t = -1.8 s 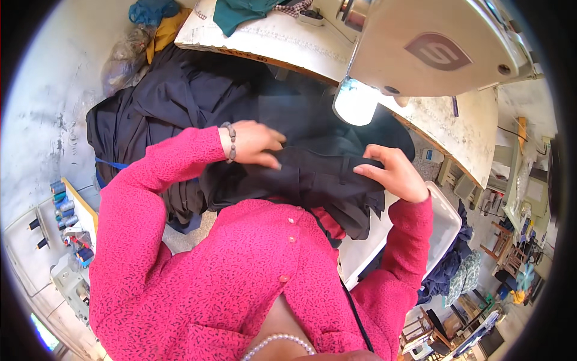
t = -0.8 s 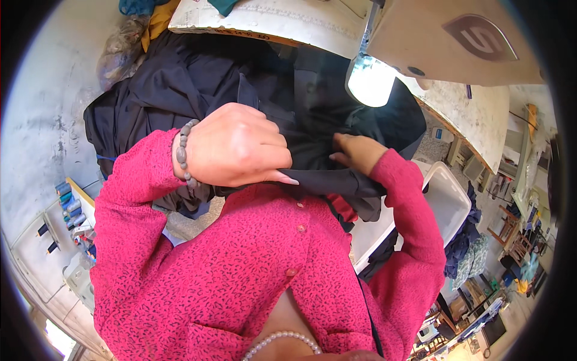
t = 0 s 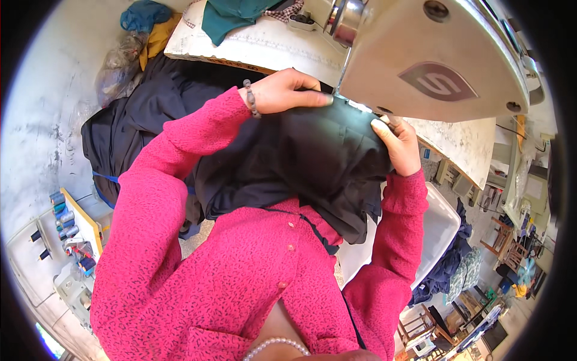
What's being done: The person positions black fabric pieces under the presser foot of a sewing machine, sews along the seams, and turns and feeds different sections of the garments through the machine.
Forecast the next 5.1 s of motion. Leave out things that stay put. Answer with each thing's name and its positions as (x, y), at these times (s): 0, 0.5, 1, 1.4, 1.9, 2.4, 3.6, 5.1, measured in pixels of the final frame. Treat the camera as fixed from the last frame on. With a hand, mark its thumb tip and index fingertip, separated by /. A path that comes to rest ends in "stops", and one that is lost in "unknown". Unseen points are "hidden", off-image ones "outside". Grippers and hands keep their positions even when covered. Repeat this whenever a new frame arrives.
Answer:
black trousers: (311, 158) (311, 183) (311, 182) (309, 183) (297, 172) (309, 151) (311, 151) (313, 155)
left hand: (324, 106)/(309, 109) (322, 163)/(330, 156) (285, 149)/(290, 147) (342, 156)/(339, 146) (281, 132)/(276, 140) (323, 97)/(330, 93) (337, 76)/(341, 73) (334, 77)/(337, 74)
right hand: (374, 127)/(370, 123) (295, 242)/(300, 229) (299, 252)/(304, 239) (299, 250)/(304, 237) (353, 166)/(359, 169) (375, 114)/(373, 107) (382, 108)/(386, 99) (382, 112)/(382, 101)

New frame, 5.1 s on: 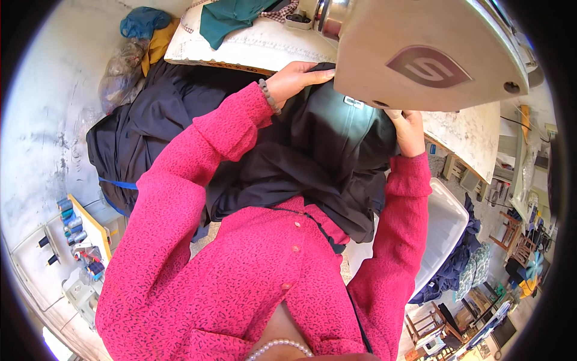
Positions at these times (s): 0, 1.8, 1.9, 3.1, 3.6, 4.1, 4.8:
black trousers: (316, 153) (307, 151) (306, 150) (308, 151) (309, 150) (306, 151) (324, 171)
left hand: (333, 73)/(337, 71) (339, 45)/(345, 38) (339, 44)/(345, 38) (352, 43)/(353, 37) (352, 41)/(352, 36) (352, 42)/(352, 37) (287, 172)/(292, 158)
right hand: (385, 107)/(384, 96) (380, 112)/(381, 117) (380, 111)/(382, 115) (378, 111)/(381, 99) (377, 110)/(378, 100) (376, 108)/(376, 103) (335, 201)/(352, 189)

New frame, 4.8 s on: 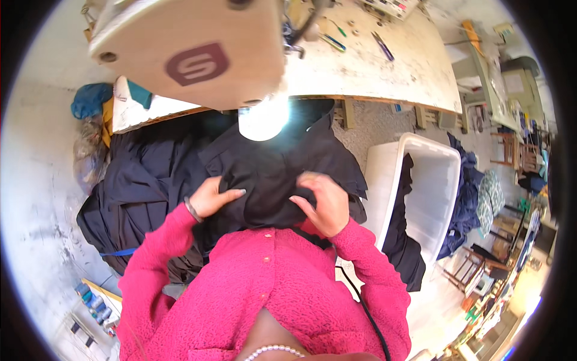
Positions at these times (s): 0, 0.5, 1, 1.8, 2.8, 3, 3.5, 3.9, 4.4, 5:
black trousers: (275, 176) (345, 176) (327, 175) (244, 209) (242, 215) (243, 211) (245, 213) (297, 252) stops
black trousers: hidden hidden hidden (151, 205) (145, 238) (140, 233) (151, 236) (124, 221) (103, 258) (191, 202)
blue fabric strip: (122, 253) hidden hidden (129, 259) (104, 213) (93, 203) (140, 228) stops
left hand: (241, 190)/(243, 176) (257, 186)/(254, 153) (212, 182)/(213, 166) (191, 259)/(189, 257) (22, 215)/(27, 213) (29, 206)/(37, 196) (175, 258)/(170, 249) (62, 215)/(64, 206) unknown
right hand: (291, 199)/(301, 183) (382, 199)/(385, 199) (288, 152)/(292, 138) (280, 154)/(281, 143) (281, 150)/(282, 138) (281, 151)/(282, 140) (281, 151)/(282, 141) (252, 181)/(252, 160) (190, 208)/(188, 183) (253, 249)/(249, 232)

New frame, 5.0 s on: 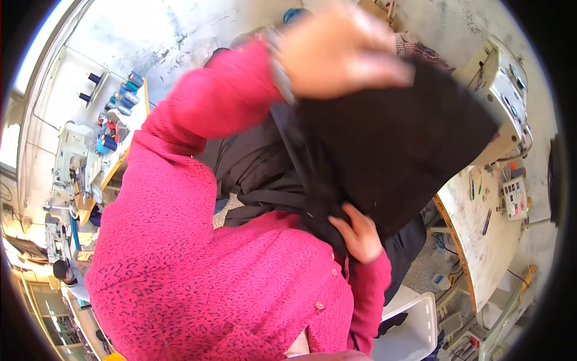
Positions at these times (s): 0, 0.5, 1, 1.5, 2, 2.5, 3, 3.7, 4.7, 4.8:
black trousers: (379, 149) (362, 207) (362, 221) (354, 220) (366, 191) (371, 189) (372, 195) (375, 185) (388, 195) (388, 193)
left hand: (401, 79)/(390, 76) (345, 169)/(327, 164) (342, 204)/(340, 197) (363, 215)/(362, 207) (370, 221)/(368, 217) (369, 229)/(368, 224) (360, 246)/(360, 242) (413, 178)/(404, 200) (398, 159)/(383, 147) (410, 149)/(398, 146)
right hand: (333, 222)/(340, 211) (428, 260)/(427, 258) (415, 256)/(420, 257) (384, 231)/(389, 237) (384, 237)/(384, 241) (407, 247)/(410, 249) (412, 256)/(414, 259) (354, 220)/(358, 215) (433, 194)/(428, 188) (440, 184)/(434, 178)

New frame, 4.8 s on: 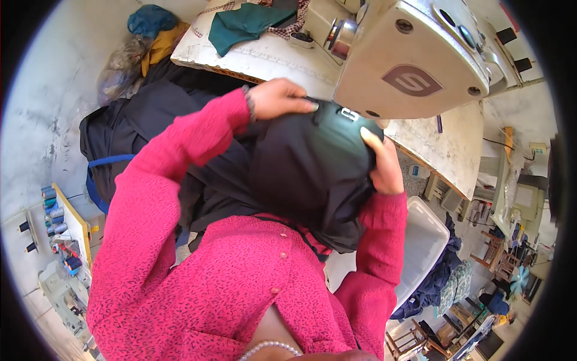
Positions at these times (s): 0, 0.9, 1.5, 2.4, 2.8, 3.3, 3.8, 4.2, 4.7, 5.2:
black trousers: (311, 167) (319, 168) (318, 168) (314, 165) (314, 166) (309, 166) (309, 168) (311, 169) (319, 150) (303, 169)
left hand: (311, 109)/(297, 110) (329, 111)/(319, 112) (342, 136)/(345, 95) (340, 133)/(348, 96) (341, 134)/(349, 96) (341, 132)/(350, 96) (342, 133)/(350, 92) (344, 135)/(351, 96) (321, 193)/(323, 156) (308, 120)/(299, 118)
right hand: (366, 131)/(357, 125) (365, 119)/(368, 107) (364, 118)/(368, 109) (366, 113)/(376, 97) (366, 114)/(376, 98) (364, 110)/(375, 95) (363, 106)/(377, 91) (366, 104)/(380, 91) (376, 131)/(369, 123) (367, 165)/(380, 156)

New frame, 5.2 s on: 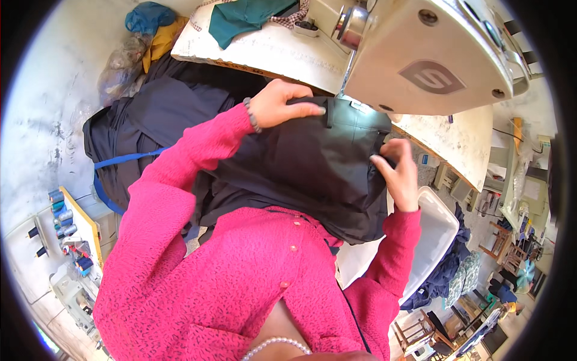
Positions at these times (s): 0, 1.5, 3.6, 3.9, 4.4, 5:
left hand: (314, 112)/(305, 110) (329, 98)/(322, 105) (325, 108)/(333, 100) (331, 89)/(333, 92) (335, 82)/(334, 84) (337, 78)/(338, 81)
right hand: (377, 157)/(390, 148) (372, 125)/(372, 120) (370, 122)/(370, 118) (377, 114)/(378, 109) (383, 111)/(381, 101) (382, 107)/(379, 100)

